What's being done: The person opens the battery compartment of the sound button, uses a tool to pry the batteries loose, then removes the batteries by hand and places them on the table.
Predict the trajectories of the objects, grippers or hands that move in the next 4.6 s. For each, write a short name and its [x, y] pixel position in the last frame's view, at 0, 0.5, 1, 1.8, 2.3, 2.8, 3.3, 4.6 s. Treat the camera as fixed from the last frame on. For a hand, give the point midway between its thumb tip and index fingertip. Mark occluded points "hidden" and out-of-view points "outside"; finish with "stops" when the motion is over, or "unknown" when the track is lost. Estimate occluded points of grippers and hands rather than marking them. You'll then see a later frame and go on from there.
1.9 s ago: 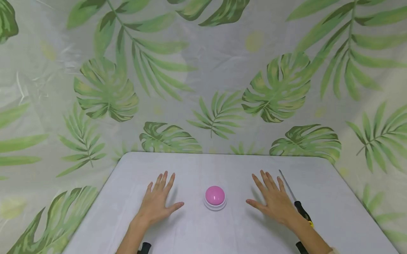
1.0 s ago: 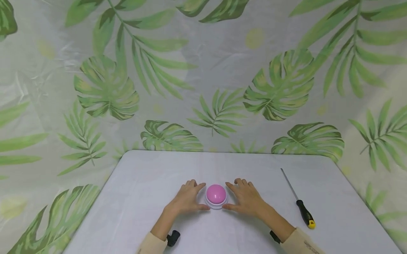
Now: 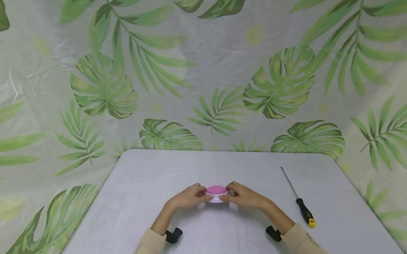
pink and white sound button: [216, 194] [218, 200] [217, 205] [218, 199] [219, 198] [221, 203] [222, 195] [219, 198]
right hand: [225, 194] [226, 197] [229, 202] [229, 194] [227, 198] [225, 201] stops

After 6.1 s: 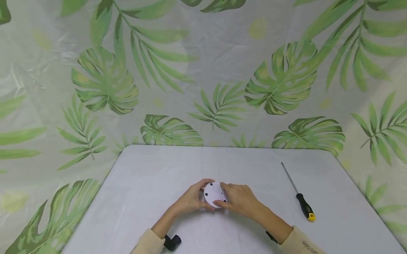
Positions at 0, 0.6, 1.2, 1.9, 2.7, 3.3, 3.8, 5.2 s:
right hand: [220, 193] [218, 194] [218, 194] [217, 196] [218, 197] [220, 198] [220, 199] [221, 202]

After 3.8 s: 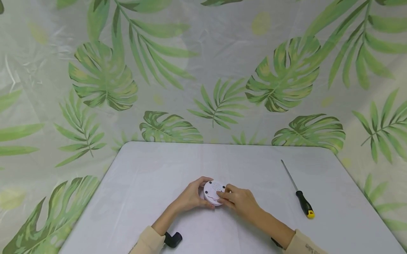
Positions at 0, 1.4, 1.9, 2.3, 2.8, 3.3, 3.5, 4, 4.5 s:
white battery cover: [214, 198] [215, 195] [235, 187] [264, 166] [272, 162] [270, 163] [270, 163] [270, 163] [274, 164]
right hand: [220, 197] [221, 199] [233, 185] [264, 165] [277, 162] [274, 164] [274, 165] [275, 163] [302, 172]

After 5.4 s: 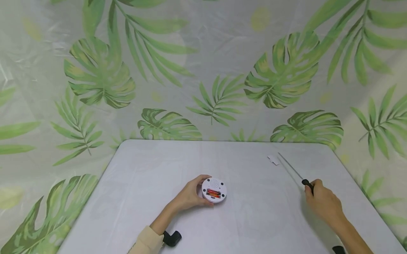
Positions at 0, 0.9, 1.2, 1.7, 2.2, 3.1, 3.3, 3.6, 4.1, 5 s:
black and yellow screwdriver: [305, 182] [267, 189] [263, 186] [262, 185] [260, 182] [267, 188] [267, 189] [268, 189] [267, 188] [264, 186]
right hand: [309, 186] [272, 191] [268, 187] [266, 185] [263, 183] [271, 187] [272, 187] [272, 188] [271, 187] [268, 185]

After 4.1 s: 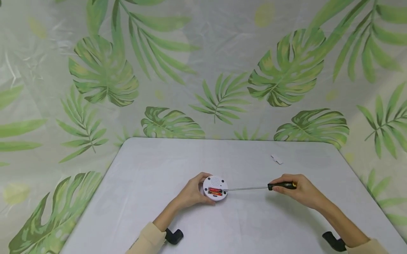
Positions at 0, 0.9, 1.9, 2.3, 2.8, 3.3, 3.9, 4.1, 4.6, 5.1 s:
black and yellow screwdriver: [270, 187] [263, 187] [269, 187] [271, 190] [269, 194] [267, 192] [269, 191] [270, 192] [273, 191] [296, 177]
right hand: [275, 186] [271, 184] [271, 185] [273, 188] [274, 191] [274, 190] [275, 189] [275, 189] [277, 188] [303, 176]

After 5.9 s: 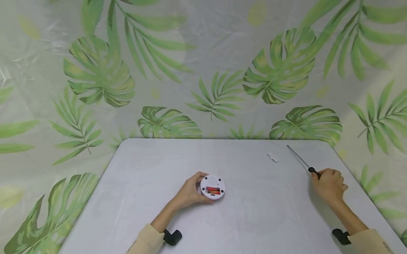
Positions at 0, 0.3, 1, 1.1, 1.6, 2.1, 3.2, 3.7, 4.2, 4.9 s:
black and yellow screwdriver: [311, 170] [306, 172] [301, 168] stops
red battery: [212, 188] [213, 188] [213, 186] [214, 186] [215, 186] hidden [215, 186] [218, 186] [218, 187] [231, 171]

